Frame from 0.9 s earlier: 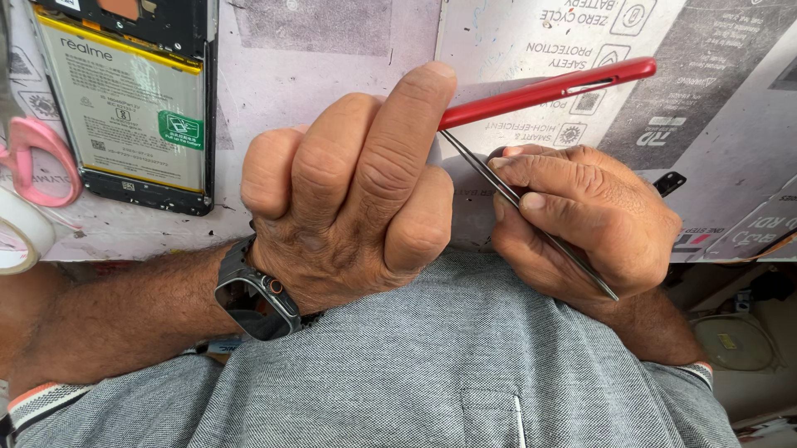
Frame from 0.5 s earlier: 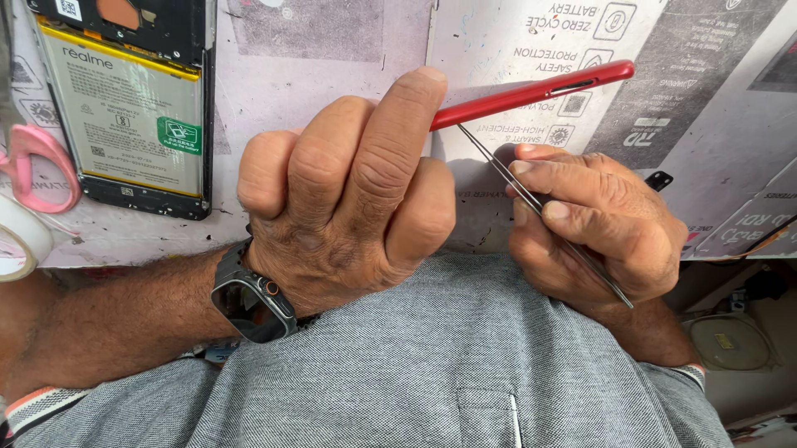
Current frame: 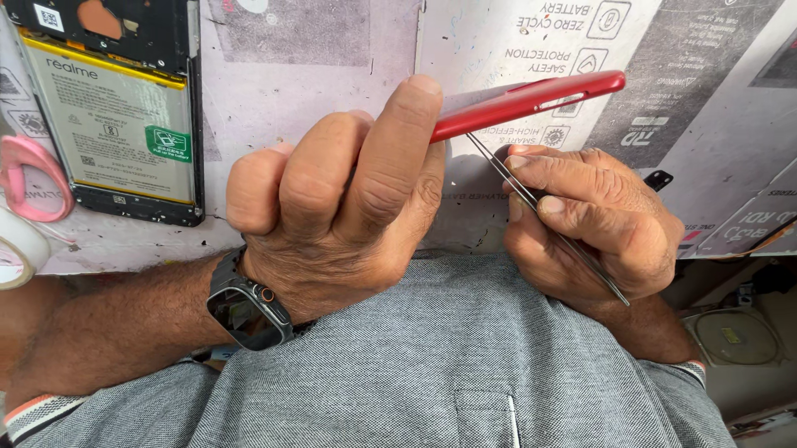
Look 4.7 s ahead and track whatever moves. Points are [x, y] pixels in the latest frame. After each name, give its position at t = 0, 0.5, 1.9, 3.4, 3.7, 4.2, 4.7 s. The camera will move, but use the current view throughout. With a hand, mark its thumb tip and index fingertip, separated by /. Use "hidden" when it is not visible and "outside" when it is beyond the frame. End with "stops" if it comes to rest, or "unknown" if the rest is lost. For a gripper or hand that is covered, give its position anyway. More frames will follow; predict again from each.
left hand: [384, 159]/[380, 115] [384, 161]/[383, 110] [389, 158]/[392, 126] [390, 162]/[382, 120] [393, 162]/[383, 120] [392, 161]/[382, 114] [390, 162]/[380, 114]

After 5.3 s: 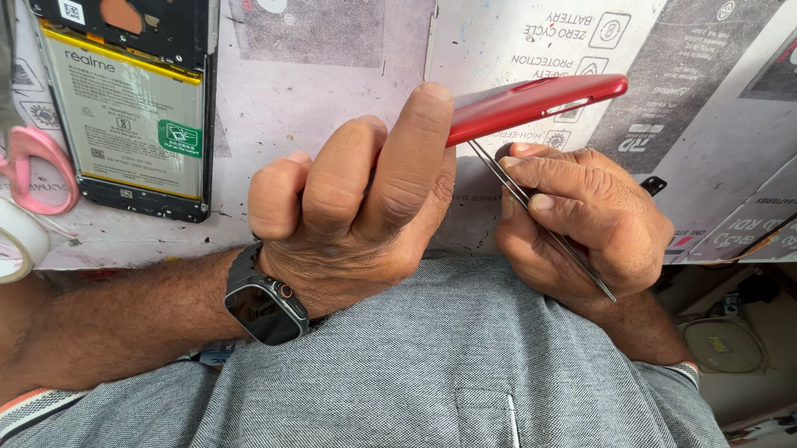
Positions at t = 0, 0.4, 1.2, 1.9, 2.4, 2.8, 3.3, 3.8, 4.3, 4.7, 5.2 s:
red phone back cover: [462, 122] [463, 126] [462, 126] [461, 130] [459, 128] [446, 127] [442, 119] [456, 149] [432, 212] [393, 195] [389, 226]
metal tweezers: [543, 220] [550, 225] [544, 223] [550, 225] [558, 227] [695, 158] [652, 143] [675, 173] outside [650, 230] [515, 195]
left hand: [401, 163]/[391, 112] [399, 163]/[394, 111] [405, 161]/[394, 109] [402, 165]/[394, 110] [399, 165]/[393, 115] [395, 154]/[389, 118] [402, 152]/[429, 137] [386, 207]/[422, 165] [391, 267]/[411, 211] [382, 257]/[416, 174] [400, 343]/[368, 100]
right hand: [500, 171]/[550, 200] [502, 173]/[554, 198] [498, 173]/[547, 200] [500, 174]/[556, 198] [519, 191]/[571, 202] [607, 172]/[694, 120] [566, 101]/[635, 86] [579, 101]/[629, 83] [713, 220]/[683, 151] [627, 226]/[563, 220] [458, 229]/[450, 227]

